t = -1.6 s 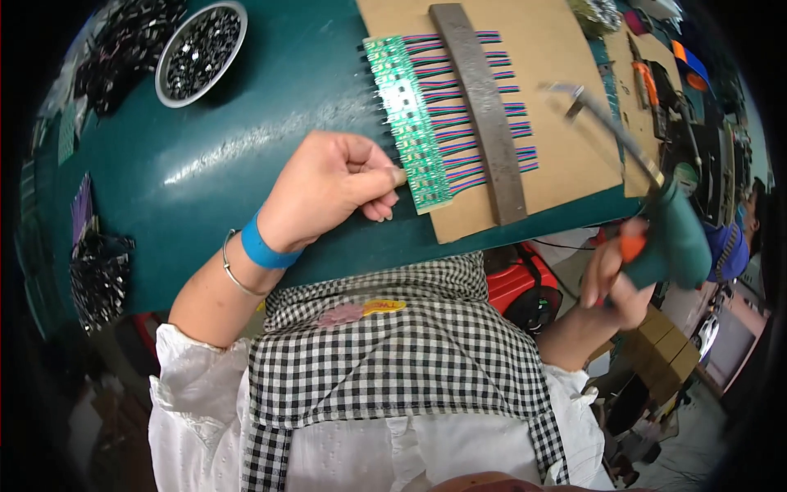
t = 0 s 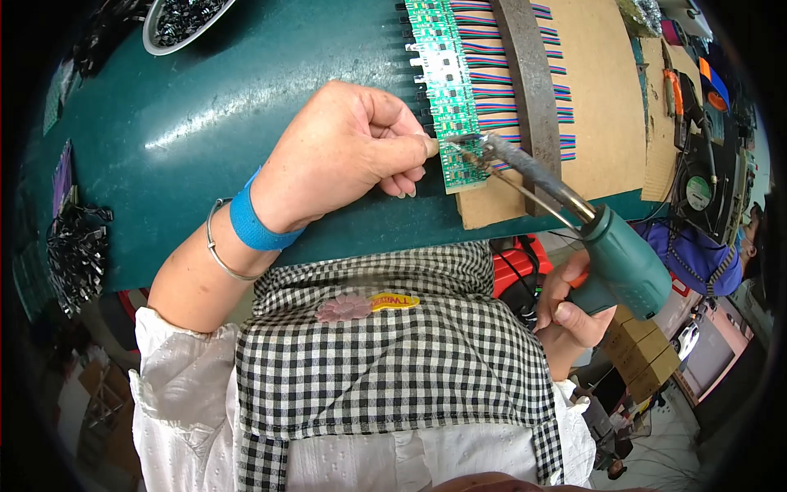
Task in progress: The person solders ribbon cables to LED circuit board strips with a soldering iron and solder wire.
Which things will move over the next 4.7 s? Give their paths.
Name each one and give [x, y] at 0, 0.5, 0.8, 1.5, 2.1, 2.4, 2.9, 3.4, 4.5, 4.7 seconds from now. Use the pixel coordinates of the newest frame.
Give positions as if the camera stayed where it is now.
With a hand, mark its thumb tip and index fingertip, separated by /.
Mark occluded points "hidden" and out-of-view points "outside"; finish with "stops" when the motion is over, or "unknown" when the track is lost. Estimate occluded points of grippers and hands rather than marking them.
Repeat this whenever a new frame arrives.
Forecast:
green soldering gun: [612, 250] [618, 253] [636, 250] [713, 241] [716, 143] [760, 227] [640, 234] [630, 238] [638, 234] [651, 229]
right hand: [562, 308]/[577, 250] [571, 309]/[585, 254] [580, 313]/[596, 246] [672, 279]/[684, 212] [689, 138]/[690, 118] [717, 236]/[727, 190] [592, 304]/[608, 229] [585, 308]/[598, 236] [588, 307]/[594, 237] [600, 301]/[604, 229]

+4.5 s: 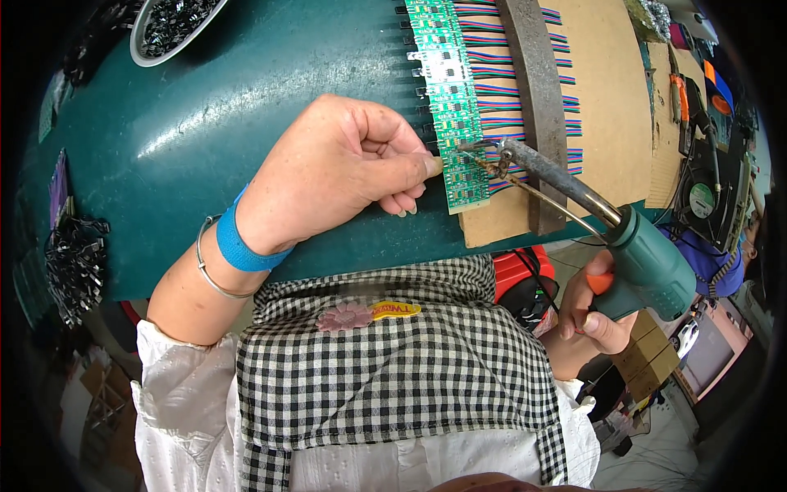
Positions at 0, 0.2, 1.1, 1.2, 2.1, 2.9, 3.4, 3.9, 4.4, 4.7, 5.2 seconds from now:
green soldering gun: [642, 248] [655, 244] [671, 234] [673, 235] [660, 222] [656, 192] [621, 161] [610, 197] [628, 236] [620, 259] [610, 274]
right hand: [589, 321]/[598, 250] [601, 315]/[608, 243] [621, 296]/[627, 222] [625, 295]/[631, 226] [611, 281]/[615, 208] [577, 259]/[598, 175] [528, 254]/[556, 155] [507, 247]/[559, 179] [542, 282]/[574, 202] [553, 314]/[585, 240] [557, 330]/[571, 262]

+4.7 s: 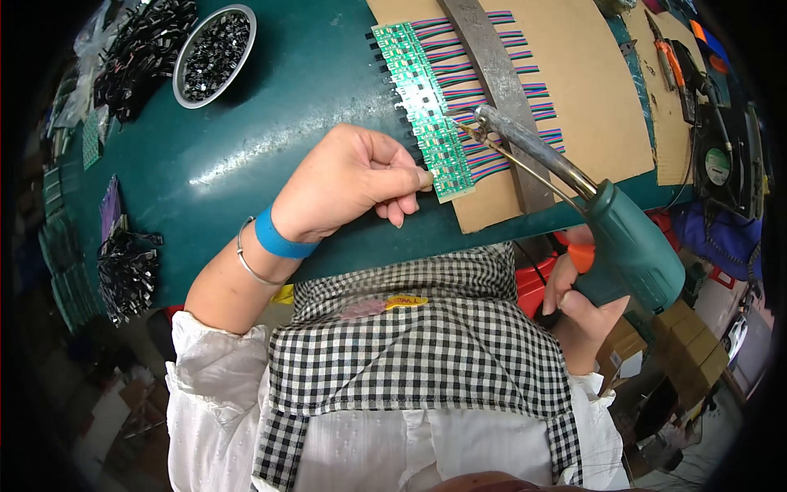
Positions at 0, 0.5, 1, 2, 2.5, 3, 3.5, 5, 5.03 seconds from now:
green soldering gun: [623, 231] [617, 250] [610, 249] [606, 257] [632, 254] [644, 244] [642, 237] [575, 212] [576, 213]
small black electronic component: hidden hidden hidden hidden hidden hidden [237, 50] [477, 275] [477, 275]
right hand: [562, 297]/[586, 220] [568, 313]/[579, 245] [564, 314]/[573, 256] [555, 314]/[569, 274] [579, 314]/[586, 248] [591, 309]/[598, 238] [591, 301]/[596, 226] [481, 280]/[507, 203] [482, 279]/[508, 202]

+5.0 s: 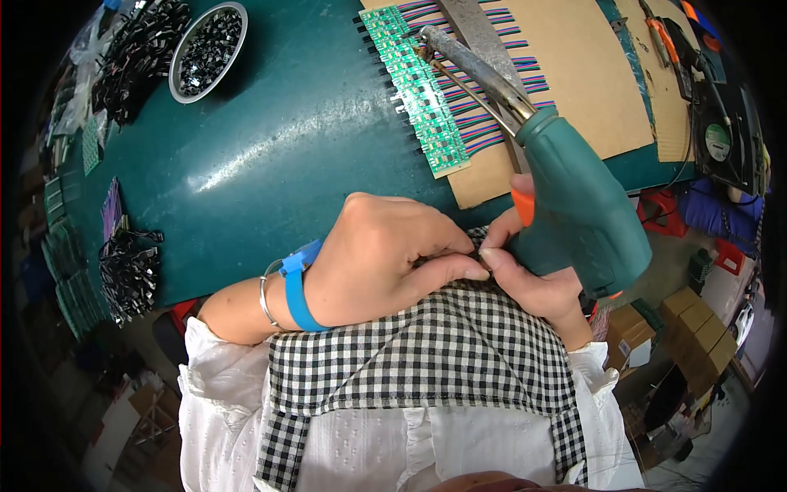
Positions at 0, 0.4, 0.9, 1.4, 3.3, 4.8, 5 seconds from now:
green soldering gun: [575, 184] [600, 186] [626, 220] [621, 241] [623, 241] [678, 56] [682, 69]
small black electronic component: [477, 253] [445, 207] [427, 168] [427, 168] hidden hidden hidden
left hand: [475, 280]/[463, 254] [432, 208]/[431, 212] [423, 166]/[417, 178] [423, 164]/[419, 176] unknown
right hand: [483, 259]/[505, 176] [509, 245]/[537, 170] [556, 283]/[581, 209] [566, 307]/[571, 236] [576, 304]/[579, 244] [635, 73]/[638, 44] [641, 79]/[645, 52]

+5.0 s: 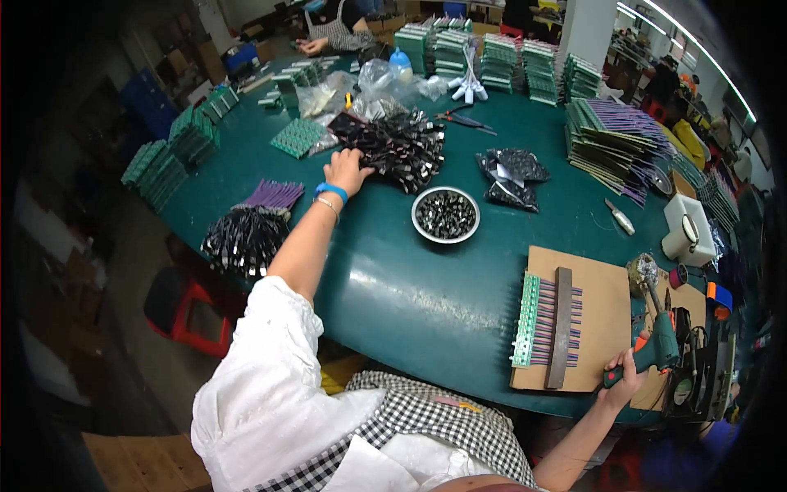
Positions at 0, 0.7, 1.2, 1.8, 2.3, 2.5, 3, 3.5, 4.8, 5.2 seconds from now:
green soldering gun: [663, 337] [660, 332] [653, 366] [591, 375] [568, 370] [601, 370] [605, 417] [587, 434] [595, 429] [594, 433]
small bunch of black USB cables: [362, 165] [383, 246] [368, 238] stops
black USB cable: hidden hidden hidden [535, 380] [516, 382] [498, 362] [496, 347] [502, 353] [497, 357] [494, 351]
left hand: [372, 172]/[361, 157] [387, 253]/[386, 248] [447, 242]/[453, 241] [531, 385]/[526, 385] [511, 381]/[515, 377] [506, 368]/[506, 365] [508, 353]/[506, 349] [508, 354]/[507, 352] [510, 354]/[508, 352] [510, 355]/[514, 351]
right hand: [633, 346]/[644, 330] [628, 344]/[640, 328] [613, 383]/[630, 358] [530, 388]/[571, 361] [522, 388]/[544, 366] [547, 388]/[582, 364] [562, 436]/[588, 410] [543, 462]/[561, 432] [555, 459]/[567, 429] [554, 460]/[569, 430]

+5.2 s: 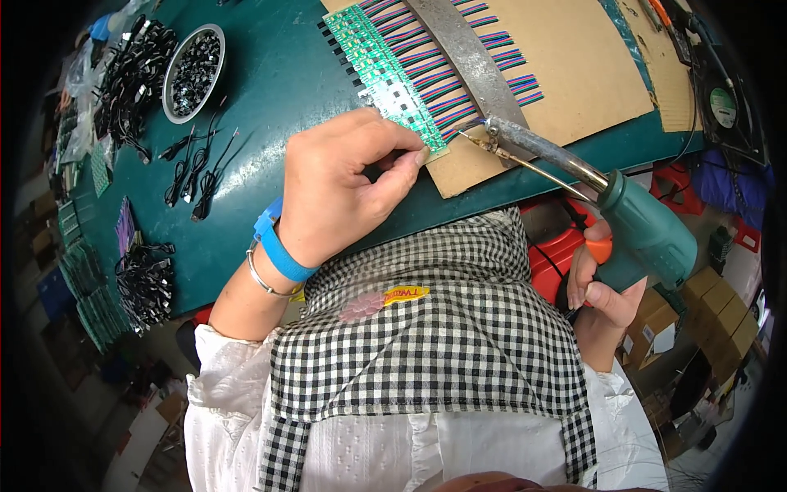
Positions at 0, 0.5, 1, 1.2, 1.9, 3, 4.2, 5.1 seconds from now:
green soldering gun: [641, 220] [638, 227] [635, 229] [634, 229] [624, 233] [652, 214] [597, 126] [670, 116]
black USB cable: [379, 167] [386, 159] [394, 164] [380, 160] [386, 149] [394, 157] hidden [298, 199]
black USB cable: [208, 188] [208, 188] [208, 188] [208, 188] [208, 188] [208, 188] [410, 216] [474, 165]
left hand: [412, 151]/[413, 142] [418, 158]/[419, 150] [420, 162]/[421, 155] [414, 159]/[411, 148] [412, 151]/[407, 144] [413, 164]/[409, 146] [392, 244]/[393, 222] [510, 208]/[506, 204]

